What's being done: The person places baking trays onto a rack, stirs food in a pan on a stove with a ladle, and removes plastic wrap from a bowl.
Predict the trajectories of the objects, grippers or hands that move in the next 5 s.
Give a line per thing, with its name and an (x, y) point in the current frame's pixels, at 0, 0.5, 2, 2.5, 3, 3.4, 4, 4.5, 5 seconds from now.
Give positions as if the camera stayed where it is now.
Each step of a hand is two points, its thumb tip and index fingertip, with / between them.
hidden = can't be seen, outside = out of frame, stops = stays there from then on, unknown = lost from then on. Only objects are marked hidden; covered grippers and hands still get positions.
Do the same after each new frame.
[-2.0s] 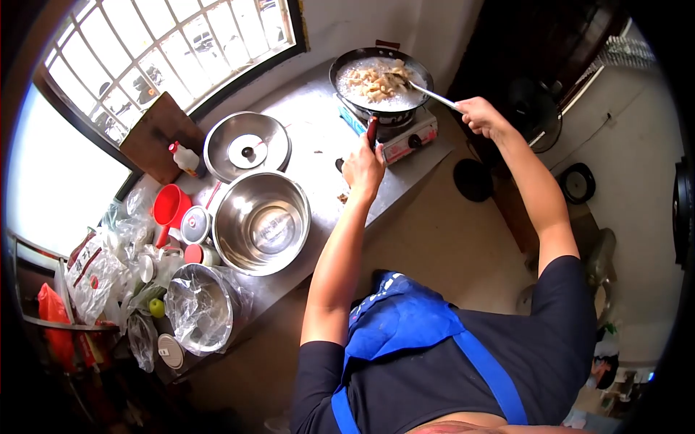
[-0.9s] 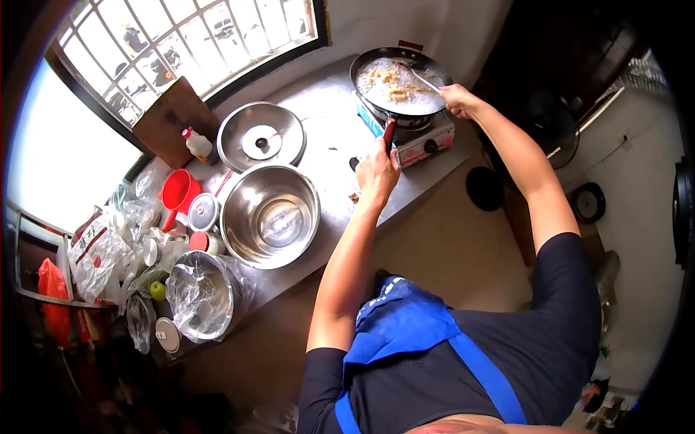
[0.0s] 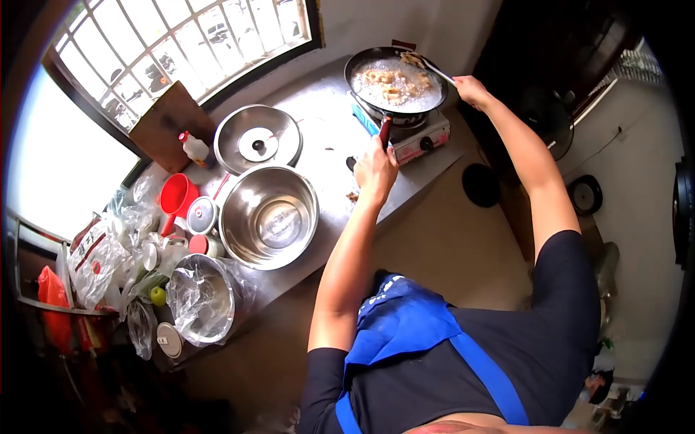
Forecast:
long metal ladle: (433, 69) (430, 90) (421, 77) (425, 91) (435, 69) (442, 83) (419, 109) (415, 110) (417, 98)
right hand: (456, 80)/(451, 78) (451, 104)/(443, 103) (443, 91)/(441, 92) (449, 100)/(447, 99) (473, 76)/(469, 71) (483, 79)/(477, 73) (450, 121)/(450, 122) (428, 124)/(432, 128) (438, 115)/(438, 113)

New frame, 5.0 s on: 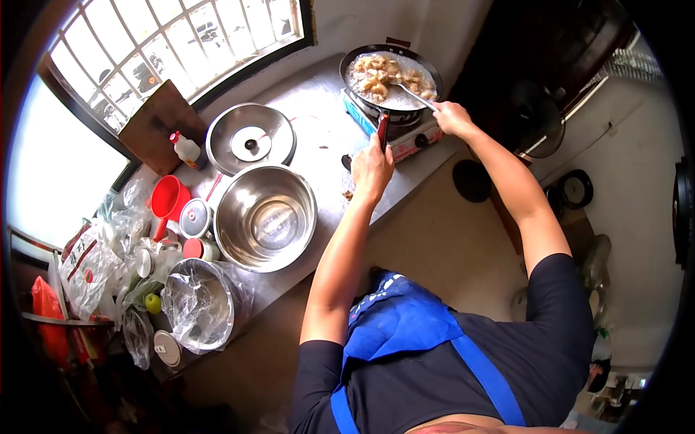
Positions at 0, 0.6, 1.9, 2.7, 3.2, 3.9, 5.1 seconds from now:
long metal ladle: (415, 95) (430, 79) (431, 86) (433, 76) (401, 77) (410, 67) (418, 68)
left hand: (389, 148)/(375, 137) (374, 201)/(365, 193) (323, 308)/(324, 313) (316, 307)/(318, 311) (310, 317)/(314, 322) (310, 321)/(313, 324) (313, 311)/(314, 313)
right hand: (436, 112)/(435, 110) (462, 91)/(456, 90) (475, 101)/(464, 90) (467, 81)/(463, 80) (429, 87)/(431, 88) (447, 82)/(444, 72) (457, 84)/(453, 78)

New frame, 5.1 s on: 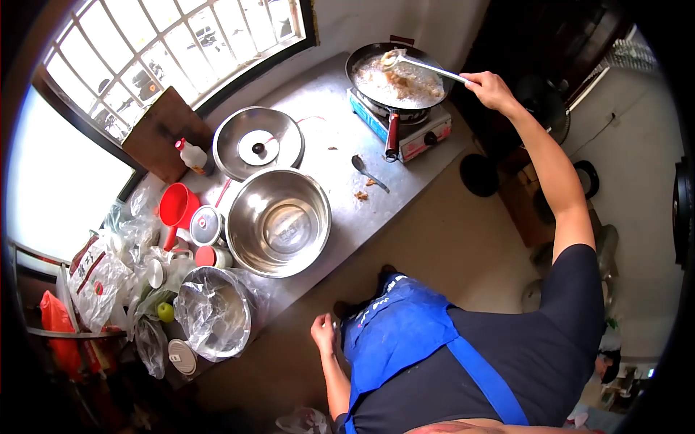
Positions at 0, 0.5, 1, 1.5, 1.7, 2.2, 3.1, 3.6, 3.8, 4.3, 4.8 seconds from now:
long metal ladle: (427, 67) (392, 80) (391, 67) (430, 77) (440, 81) (464, 92) (420, 94) (430, 93) (439, 86) (411, 76) (434, 90)
left hand: (328, 313)/(330, 315) (402, 155)/(375, 136) (400, 144)/(386, 131) (401, 143)/(387, 130) (401, 143)/(387, 130) (401, 143)/(389, 130) (401, 143)/(390, 129) (403, 151)/(384, 142) (394, 208)/(388, 221) (335, 309)/(342, 316) (333, 342)/(341, 348)
right hand: (466, 82)/(462, 76) (429, 85)/(421, 83) (410, 80)/(413, 82) (454, 85)/(452, 85) (473, 93)/(467, 94) (502, 97)/(494, 97) (438, 105)/(435, 109) (457, 101)/(460, 107) (470, 94)/(468, 100) (435, 87)/(433, 95) (468, 104)/(458, 105)

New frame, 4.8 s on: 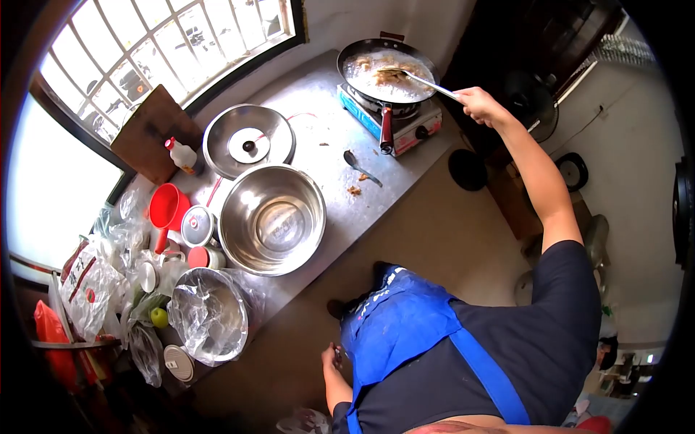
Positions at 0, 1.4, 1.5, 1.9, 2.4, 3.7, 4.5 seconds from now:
long metal ladle: (427, 84) (435, 68) (432, 71) (428, 88) (446, 71) (451, 59) (436, 69)
left hand: (331, 340)/(339, 346) (340, 351)/(347, 354) (338, 348)/(345, 352) stops
right hand: (460, 96)/(451, 97) (454, 80)/(455, 87) (448, 86)/(448, 93) (448, 99)/(443, 104) (483, 74)/(477, 73) (480, 59)/(475, 53) (464, 70)/(460, 64)

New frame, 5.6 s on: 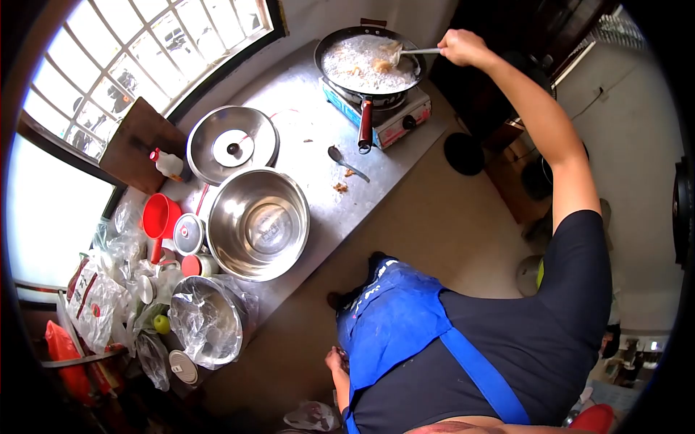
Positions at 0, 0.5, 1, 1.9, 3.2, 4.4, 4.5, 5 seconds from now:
long metal ladle: (417, 52) (425, 55) (415, 72) (406, 47) (415, 65) (404, 111) stops
left hand: (332, 344)/(339, 348) (332, 341)/(339, 345) (334, 343)/(340, 345) (331, 346)/(339, 350) (332, 348)/(339, 350) (289, 367)/(292, 366) (265, 364)/(267, 362) (238, 365)/(242, 367)
right hand: (446, 51)/(442, 45) (457, 40)/(460, 39) (444, 70)/(445, 76) (443, 52)/(440, 55) (447, 67)/(446, 69) (332, 243)/(326, 239) (300, 288)/(298, 286) (251, 310)/(250, 308)

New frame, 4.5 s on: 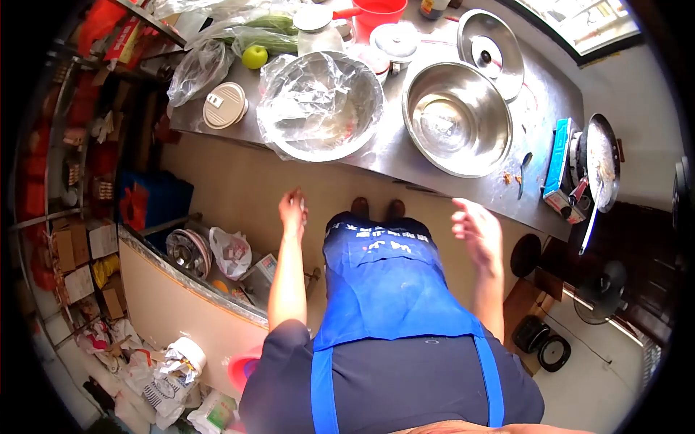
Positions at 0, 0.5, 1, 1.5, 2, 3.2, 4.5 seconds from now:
clear plastic wrap: (320, 106) (318, 108) (307, 107) (294, 106) (315, 105) (292, 106) (269, 109)
steel bowl with dough: (324, 106) (323, 106) (306, 107) (298, 110) (313, 109) (326, 120) (338, 124)
left hand: (299, 192)/(302, 193) (286, 167)/(288, 173) (285, 168)/(293, 169) (285, 109)/(283, 98) (284, 76)/(280, 78) (235, 98)/(231, 95) (238, 136)/(244, 128)
right hand: (473, 207)/(463, 201) (371, 150)/(368, 147) (392, 120)/(387, 123) (376, 95)/(375, 101) (391, 151)/(389, 149) (374, 151)/(371, 157) (381, 155)/(379, 155)

